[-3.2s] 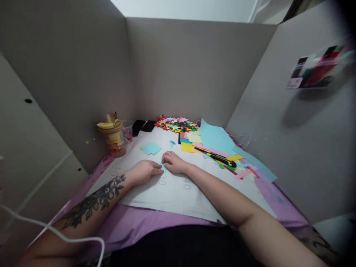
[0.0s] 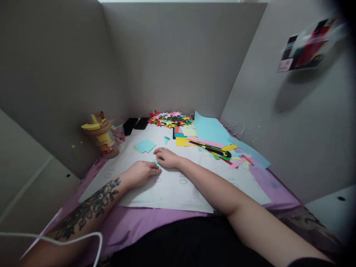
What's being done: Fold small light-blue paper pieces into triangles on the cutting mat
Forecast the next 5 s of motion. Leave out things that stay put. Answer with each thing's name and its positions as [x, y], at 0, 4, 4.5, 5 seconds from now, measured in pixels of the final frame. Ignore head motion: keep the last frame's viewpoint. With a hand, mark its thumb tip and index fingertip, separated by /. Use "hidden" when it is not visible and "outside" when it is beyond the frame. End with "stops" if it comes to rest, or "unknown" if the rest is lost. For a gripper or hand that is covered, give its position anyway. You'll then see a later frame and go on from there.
right hand: [158, 160]/[158, 163] [165, 165]/[157, 166] [165, 166]/[157, 167] [166, 170]/[160, 173]

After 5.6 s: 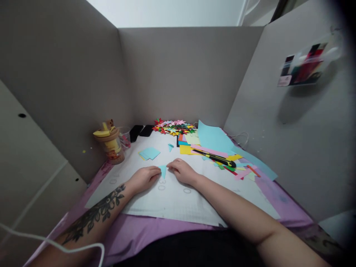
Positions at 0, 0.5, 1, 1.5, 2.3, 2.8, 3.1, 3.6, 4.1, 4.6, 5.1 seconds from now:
small light-blue folded paper: [164, 171] [161, 170] [162, 171] [162, 165] [165, 175] [163, 176] [163, 171] [161, 169] [161, 169] [165, 162] [169, 164]
left hand: [158, 176]/[164, 175] [158, 171]/[161, 168] [157, 170]/[157, 171] [160, 169]/[159, 163] [156, 175]/[164, 175] [156, 175]/[163, 176] [160, 172]/[160, 172] [161, 172]/[159, 174] [162, 171]/[160, 174] [165, 172]/[162, 162] [162, 172]/[162, 165]
right hand: [174, 170]/[166, 168] [172, 176]/[163, 177] [172, 172]/[164, 170] [167, 170]/[170, 173] [170, 176]/[166, 171] [169, 178]/[168, 175] [170, 172]/[168, 173] [169, 171]/[167, 172] [170, 171]/[168, 169] [166, 170]/[168, 161] [168, 169]/[169, 160]

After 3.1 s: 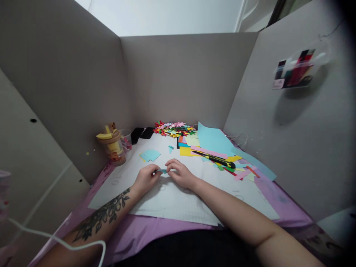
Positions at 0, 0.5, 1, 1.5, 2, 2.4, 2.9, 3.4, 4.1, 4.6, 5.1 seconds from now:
small light-blue folded paper: [163, 171] [162, 170] [162, 169] [165, 163] [169, 165] [169, 168] [169, 168] [170, 165] stops
left hand: [160, 173]/[161, 173] [162, 173]/[160, 175] [163, 172]/[160, 174] [165, 172]/[162, 163] [163, 173]/[162, 166] [163, 169]/[163, 173] [165, 172]/[163, 173] [161, 171]/[164, 170] [162, 169]/[161, 170] stops
right hand: [170, 173]/[168, 173] [169, 172]/[167, 173] [170, 171]/[168, 170] [166, 171]/[169, 162] [168, 170]/[170, 161] [170, 169]/[168, 166] [171, 169]/[168, 167] [170, 169]/[171, 163] stops

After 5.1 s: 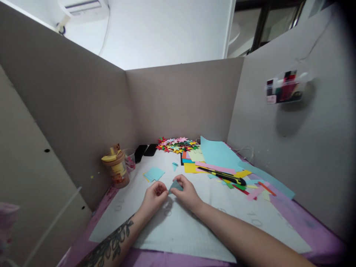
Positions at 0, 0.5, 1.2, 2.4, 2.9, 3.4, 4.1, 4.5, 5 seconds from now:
small light-blue folded paper: [175, 186] [173, 189] [175, 185] [168, 179] [164, 182] [169, 180] [167, 184] [165, 188] [164, 190]
left hand: [167, 192]/[166, 192] [168, 191]/[167, 190] [168, 191]/[167, 189] [166, 189]/[163, 182] [166, 189]/[162, 182] [167, 188]/[164, 186] [164, 187]/[163, 189] [161, 187]/[163, 187] [160, 187]/[162, 188]
right hand: [174, 190]/[175, 183] [173, 195]/[171, 186] [175, 188]/[178, 181] [168, 182]/[171, 173] [167, 185]/[170, 179] [165, 186]/[171, 182] [167, 188]/[166, 183] [168, 187]/[166, 185] [168, 186]/[167, 188]

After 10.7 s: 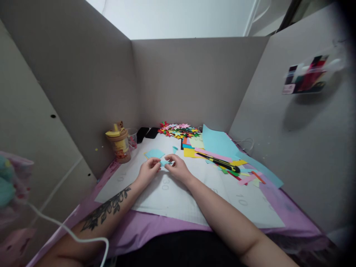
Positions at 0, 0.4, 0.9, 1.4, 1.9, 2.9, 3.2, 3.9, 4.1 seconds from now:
left hand: [161, 163]/[160, 161] [161, 165]/[163, 162] [161, 163]/[161, 162] [161, 163]/[160, 162] [165, 167]/[163, 169] [163, 165]/[163, 165] [163, 165]/[163, 167] [164, 167]/[165, 167] [165, 167]/[165, 170]
right hand: [168, 165]/[167, 160] [171, 164]/[166, 157] [170, 156]/[168, 161] [167, 159]/[167, 161] [168, 165]/[168, 164] [169, 164]/[165, 165] [167, 165]/[164, 167] [168, 166]/[166, 169] [168, 167]/[166, 170]

